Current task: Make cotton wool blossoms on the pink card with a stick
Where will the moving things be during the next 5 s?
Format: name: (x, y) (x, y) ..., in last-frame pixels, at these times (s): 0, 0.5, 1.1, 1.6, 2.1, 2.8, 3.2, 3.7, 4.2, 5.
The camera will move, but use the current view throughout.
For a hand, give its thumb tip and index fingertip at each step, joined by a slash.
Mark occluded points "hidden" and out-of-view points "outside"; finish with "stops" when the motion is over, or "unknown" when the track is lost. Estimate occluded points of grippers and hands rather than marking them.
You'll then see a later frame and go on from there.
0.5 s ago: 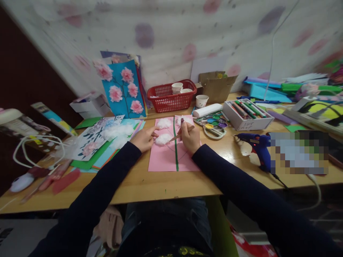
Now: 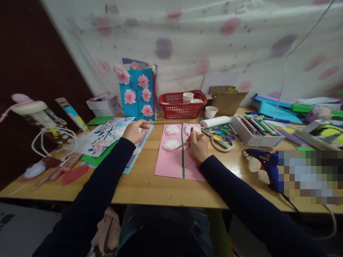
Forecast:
wooden stick: (189, 142) (193, 139) (218, 156) hidden hidden (189, 140) (187, 145) (186, 145) (190, 142) (187, 143)
small cotton wool tuft: hidden hidden hidden hidden hidden (173, 142) (173, 150) stops
left hand: (144, 131)/(149, 125) (130, 130)/(133, 127) (139, 133)/(140, 133) (136, 132)/(140, 128) (138, 126)/(138, 120) (172, 146)/(173, 133) (173, 151)/(174, 137) (175, 151)/(176, 140) stops
right hand: (193, 130)/(189, 141) (198, 128)/(192, 139) (231, 150)/(220, 143) unknown

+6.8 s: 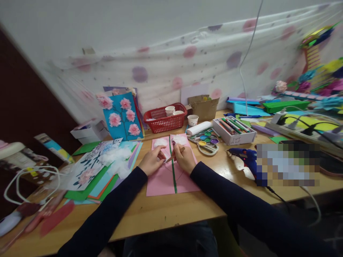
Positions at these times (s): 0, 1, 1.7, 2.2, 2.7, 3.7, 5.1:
wooden stick: (173, 156) (174, 156) (181, 152) (179, 154) (178, 154) (179, 148) (182, 149)
left hand: (163, 161)/(167, 149) (163, 161)/(168, 150) (160, 158)/(164, 152) (121, 153)/(127, 146) (123, 154)/(129, 144) (156, 153)/(156, 143) (160, 154)/(158, 152)
right hand: (174, 143)/(173, 155) (176, 141)/(174, 153) (181, 137)/(180, 151) (175, 141)/(179, 152) (174, 142)/(179, 154) (183, 133)/(181, 146) (185, 136)/(183, 146)

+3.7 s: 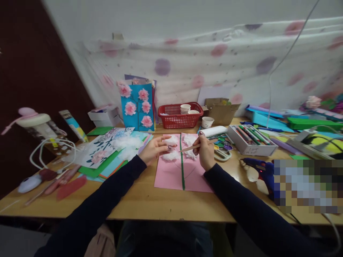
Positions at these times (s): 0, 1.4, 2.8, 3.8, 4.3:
small cotton wool tuft: (173, 146) (173, 151) (176, 157) (177, 156) (177, 160)
left hand: (170, 148)/(171, 138) (174, 150)/(171, 147) (176, 155)/(175, 152) (176, 158)/(175, 154) (175, 162)/(177, 156)
right hand: (201, 133)/(196, 145) (201, 136)/(198, 146) (192, 135)/(188, 150) (199, 135)/(196, 145) (193, 137)/(191, 149)

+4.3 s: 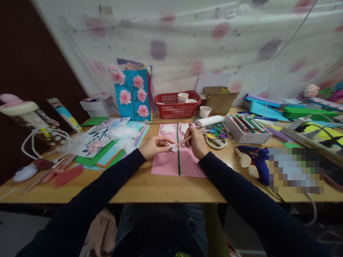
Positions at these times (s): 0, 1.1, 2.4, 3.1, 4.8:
wooden stick: (186, 139) (185, 141) (183, 143) (181, 143) (203, 124)
left hand: (171, 150)/(173, 144) (171, 146)/(169, 142) (172, 147)/(173, 141) (171, 147)/(175, 140) (128, 130)/(129, 130)
right hand: (190, 125)/(188, 137) (189, 125)/(186, 138) (185, 131)/(182, 143) (181, 133)/(179, 143) (201, 120)/(198, 123)

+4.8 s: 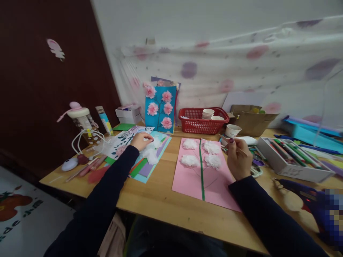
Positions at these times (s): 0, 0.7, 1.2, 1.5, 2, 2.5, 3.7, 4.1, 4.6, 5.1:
wooden stick: (235, 146) (228, 150) (221, 149) (209, 157) (207, 162) (206, 162) (208, 160) (206, 161) (210, 158) (208, 159)
small cotton wool tuft: hidden (158, 145) (173, 145) (193, 156) (194, 162) (193, 163) (193, 164) (193, 164) (186, 160) (195, 161)
left hand: (153, 140)/(153, 140) (157, 144)/(154, 145) (172, 146)/(169, 139) (191, 160)/(192, 152) (193, 170)/(192, 158) (193, 170)/(192, 159) (193, 172)/(193, 161) (192, 171)/(193, 161) (184, 162)/(183, 155) (193, 164)/(192, 151)
right hand: (232, 142)/(227, 144) (223, 144)/(220, 148) (223, 142)/(216, 147) (217, 146)/(209, 156) (209, 149)/(205, 161) (208, 149)/(204, 161) (213, 148)/(209, 158) (211, 149)/(207, 159) stops

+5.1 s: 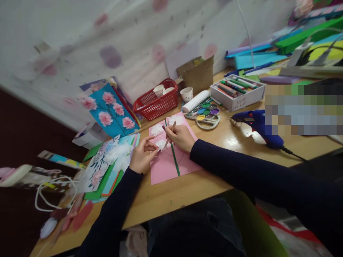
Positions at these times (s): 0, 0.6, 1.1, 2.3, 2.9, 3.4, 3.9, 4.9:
wooden stick: (168, 138) (170, 135) (169, 134) (170, 136) (171, 133) (178, 125) (173, 123) (162, 135)
pink card with green stem and cotton blossoms: (173, 148) (173, 148) (173, 148) (173, 148) (173, 148) (179, 150) (181, 150) (160, 159)
left hand: (158, 150)/(154, 139) (161, 148)/(158, 133) (162, 148)/(161, 132) (149, 151)/(153, 141) (124, 147)/(126, 142) (134, 157)/(129, 149) (166, 167)/(149, 143) (149, 145)/(155, 146)
right hand: (164, 127)/(167, 139) (167, 124)/(168, 136) (163, 128)/(164, 138) (165, 127)/(166, 140) (165, 128)/(171, 139) (173, 111)/(177, 127) (169, 108)/(170, 127) (167, 122)/(162, 134)

